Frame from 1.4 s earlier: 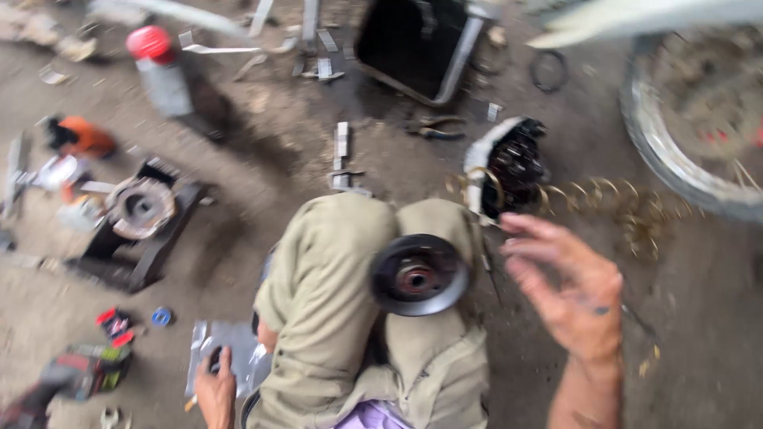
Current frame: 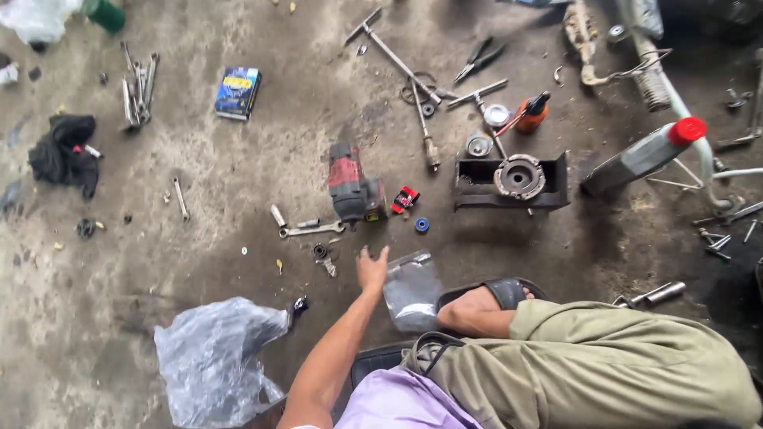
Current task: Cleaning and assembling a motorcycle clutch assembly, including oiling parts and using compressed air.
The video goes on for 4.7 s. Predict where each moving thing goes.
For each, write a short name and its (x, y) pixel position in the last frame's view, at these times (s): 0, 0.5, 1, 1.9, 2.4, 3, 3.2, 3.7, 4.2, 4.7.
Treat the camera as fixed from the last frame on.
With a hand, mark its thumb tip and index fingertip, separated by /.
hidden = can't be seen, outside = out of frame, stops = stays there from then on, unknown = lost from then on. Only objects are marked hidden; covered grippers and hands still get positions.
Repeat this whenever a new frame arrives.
small clear zip bag: (412, 291) (415, 293) (403, 281) (434, 262) stops
left hand: (390, 246)/(369, 247) (393, 282)/(386, 282) (378, 272)/(378, 267) outside outside outside outside outside outside outside

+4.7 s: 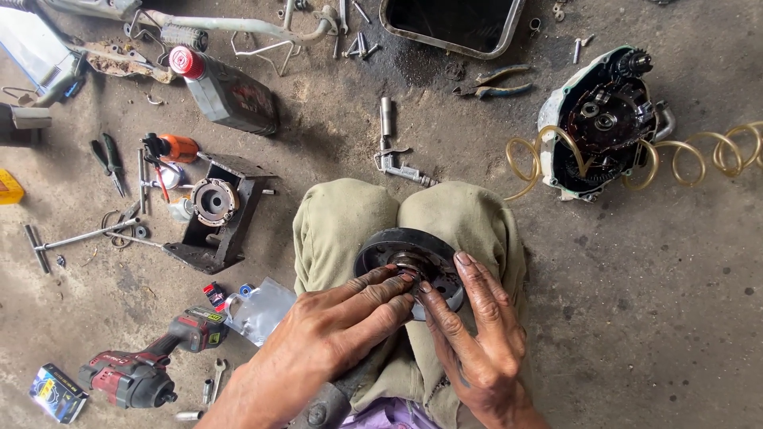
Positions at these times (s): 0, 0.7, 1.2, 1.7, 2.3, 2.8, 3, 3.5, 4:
black round clutch drum: (409, 271) (409, 271) (408, 270) (408, 270) (408, 271) (408, 271) (418, 272) (430, 266) (442, 329)
pointed scraper with long metal handle: (346, 387) (330, 375) (328, 372) (302, 366) (329, 375) (319, 376) (138, 356) (263, 319) outside
left hand: (391, 333)/(413, 302) (381, 322)/(403, 298) (376, 319)/(399, 290) (374, 317)/(393, 293) (376, 318)/(398, 294) (368, 323)/(394, 294) (248, 281)/(258, 269) (248, 293)/(253, 289) (346, 389)/(348, 284)
right hand: (432, 307)/(425, 287) (432, 305)/(424, 284) (429, 304)/(421, 283) (429, 302)/(423, 283) (427, 306)/(420, 285) (423, 301)/(418, 282) (422, 302)/(439, 279) (442, 277)/(452, 232) (488, 351)/(517, 292)

